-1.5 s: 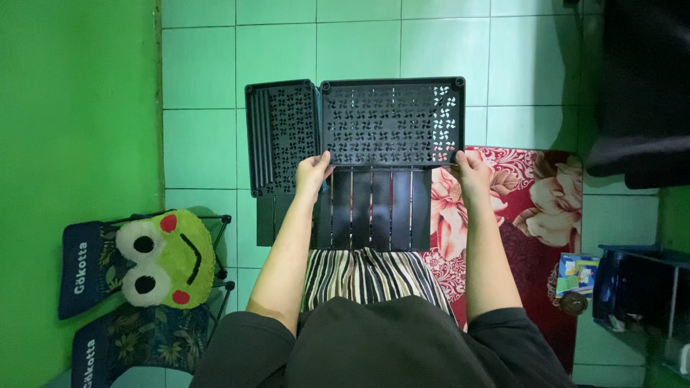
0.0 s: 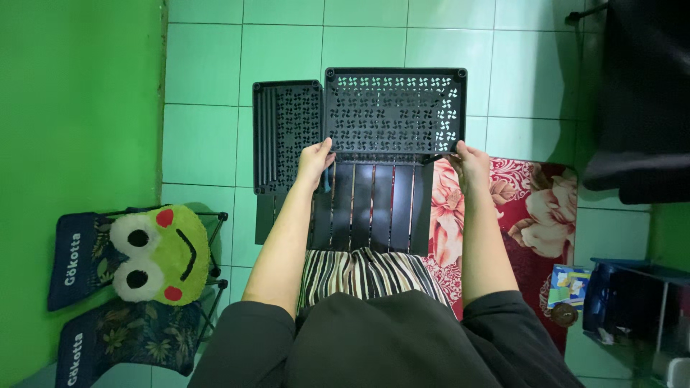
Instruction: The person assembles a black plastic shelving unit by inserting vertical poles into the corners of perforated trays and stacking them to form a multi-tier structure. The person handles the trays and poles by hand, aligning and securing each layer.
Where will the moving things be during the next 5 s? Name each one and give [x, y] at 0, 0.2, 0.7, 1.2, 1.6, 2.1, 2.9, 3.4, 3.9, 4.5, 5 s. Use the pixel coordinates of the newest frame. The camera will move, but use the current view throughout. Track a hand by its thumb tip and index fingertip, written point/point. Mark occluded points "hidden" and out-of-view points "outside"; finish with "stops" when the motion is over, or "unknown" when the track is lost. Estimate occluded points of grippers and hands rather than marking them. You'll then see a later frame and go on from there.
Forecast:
black plastic pole: [273, 138] [273, 138] [273, 138] [273, 138] [267, 122] [275, 120] [377, 165] [521, 148] [518, 139] [499, 134] [491, 130]
left hand: [328, 141]/[334, 144] [327, 139]/[333, 144] [312, 158]/[299, 154] [264, 185]/[256, 167] [266, 189]/[267, 166] [272, 173]/[265, 148] [360, 140]/[337, 118] [383, 169]/[371, 144] stops
right hand: [461, 142]/[452, 145] [458, 141]/[449, 144] [472, 152]/[461, 155] [338, 188]/[339, 186] [281, 155]/[290, 145] [295, 159]/[298, 168] [382, 159]/[383, 147] [502, 138]/[509, 137] [496, 134]/[500, 133] [483, 135]/[484, 130] [458, 145]/[468, 137]

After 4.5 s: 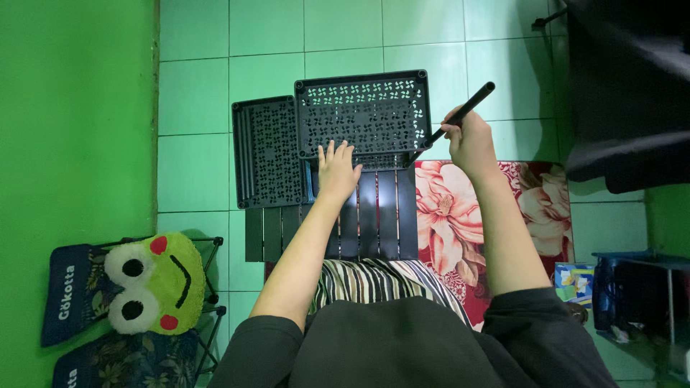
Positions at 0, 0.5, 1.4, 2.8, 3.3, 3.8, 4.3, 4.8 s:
right hand: [449, 124]/[449, 118] [429, 138]/[438, 129] [429, 142]/[430, 140] [430, 142]/[431, 140] [430, 144]/[429, 140] [445, 117]/[447, 112] [448, 102]/[446, 125] [446, 105]/[450, 128]

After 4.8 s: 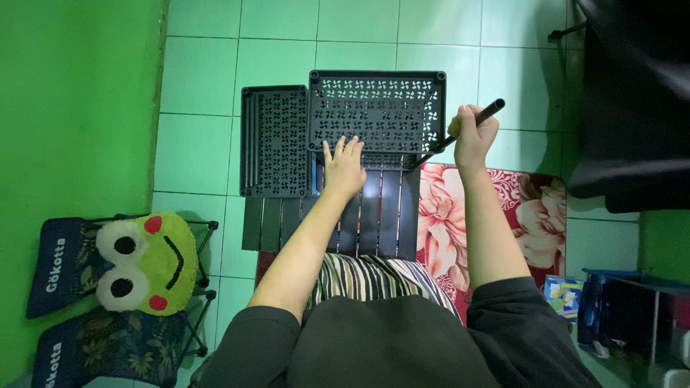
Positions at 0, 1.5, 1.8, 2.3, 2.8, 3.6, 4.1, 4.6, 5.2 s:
black plastic pole: [472, 124] [593, 166] stops
black plastic pole: [259, 141] [259, 141] [259, 141] [270, 126] [283, 114] [434, 168] [528, 218] [654, 139] [557, 57]
left hand: [362, 172]/[359, 142] [280, 170]/[261, 149] [286, 189]/[273, 162] [284, 199]/[272, 165] [279, 130]/[288, 123] [401, 150]/[400, 142] [472, 195]/[474, 179] [446, 194]/[415, 160] [468, 197]/[439, 159]
right hand: [462, 107]/[465, 130] [410, 180]/[425, 176] [309, 166]/[304, 155] [283, 160]/[294, 152] [321, 169]/[321, 162] [475, 192]/[461, 180] [467, 226]/[471, 221] [546, 133]/[549, 133] [485, 90]/[490, 86]

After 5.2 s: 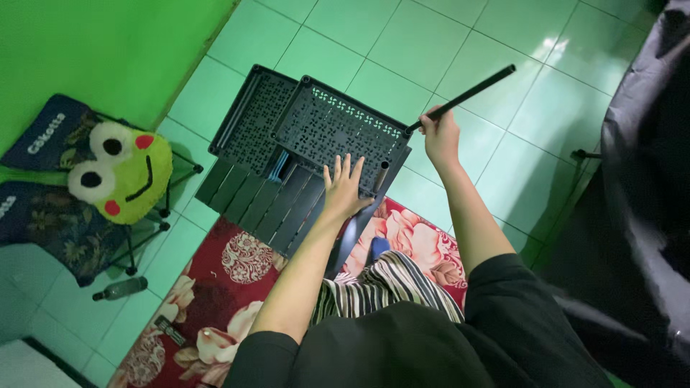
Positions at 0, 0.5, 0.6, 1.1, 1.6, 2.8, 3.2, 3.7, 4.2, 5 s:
black plastic pole: [460, 99] [452, 95] [450, 96] [441, 108] [441, 107] [444, 112] [445, 115] [444, 114] [436, 89] [436, 89]
left hand: [372, 204]/[360, 156] [372, 204]/[366, 166] [373, 204]/[367, 166] [377, 204]/[371, 166] [377, 204]/[371, 167] [375, 207]/[373, 170] [375, 207]/[372, 170] [374, 209]/[372, 171] [354, 213]/[347, 171] [284, 213]/[274, 167]
right hand: [425, 116]/[430, 114] [426, 121]/[431, 117] [426, 123]/[430, 119] [425, 129]/[427, 125] [416, 136]/[428, 125] [423, 137]/[426, 136] [423, 138]/[425, 136] [420, 140]/[424, 135] [403, 197]/[415, 179] [327, 232]/[332, 230]

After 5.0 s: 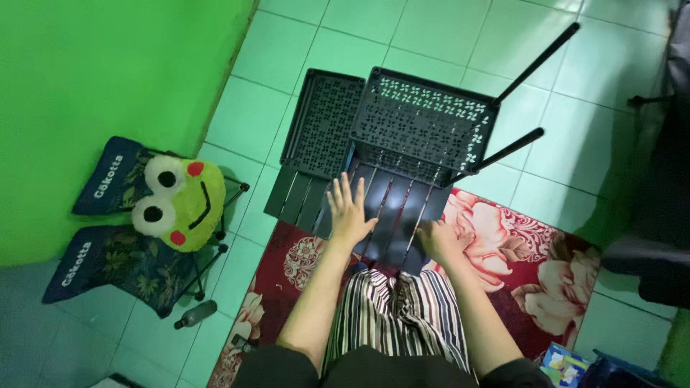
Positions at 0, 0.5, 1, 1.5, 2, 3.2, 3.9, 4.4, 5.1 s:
black plastic pole: [299, 116] [299, 116] [299, 116] [305, 93] [306, 90] [441, 20] [420, 21] [420, 26] [407, 18]
left hand: [377, 220]/[360, 177] [353, 209]/[335, 165] [317, 172]/[306, 148] [309, 136]/[302, 124] [306, 132]/[301, 127] [376, 148]/[377, 107] [377, 148]/[378, 105] [374, 128]/[373, 91] [401, 46]/[399, 39]
right hand: [417, 230]/[421, 226] [385, 207]/[384, 207] [370, 191]/[370, 186] [349, 178]/[354, 175] [341, 167]/[345, 164] [409, 37]/[417, 32] [404, 42]/[404, 34] [405, 80]/[429, 53] [399, 123]/[426, 96]

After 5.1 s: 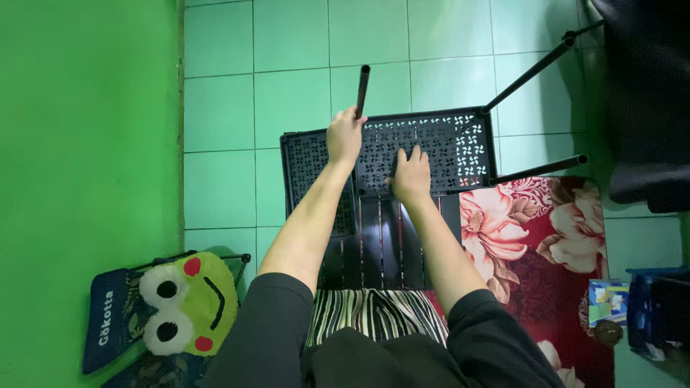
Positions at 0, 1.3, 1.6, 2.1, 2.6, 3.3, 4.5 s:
black plastic pole: [361, 95] [355, 98] [359, 98] [357, 99] [372, 106] stops
black plastic pole: hidden hidden hidden hidden hidden [298, 183] [322, 184]
left hand: [362, 118]/[358, 111] [356, 118]/[358, 116] [356, 119]/[359, 115] [357, 120]/[358, 117] [324, 177]/[307, 157] [295, 257]/[287, 240] [355, 210]/[355, 206]
right hand: [386, 183]/[402, 150] [388, 183]/[402, 148] [387, 183]/[401, 149] [386, 185]/[400, 150] [388, 182]/[402, 152] [294, 219]/[307, 204] [397, 239]/[399, 219]

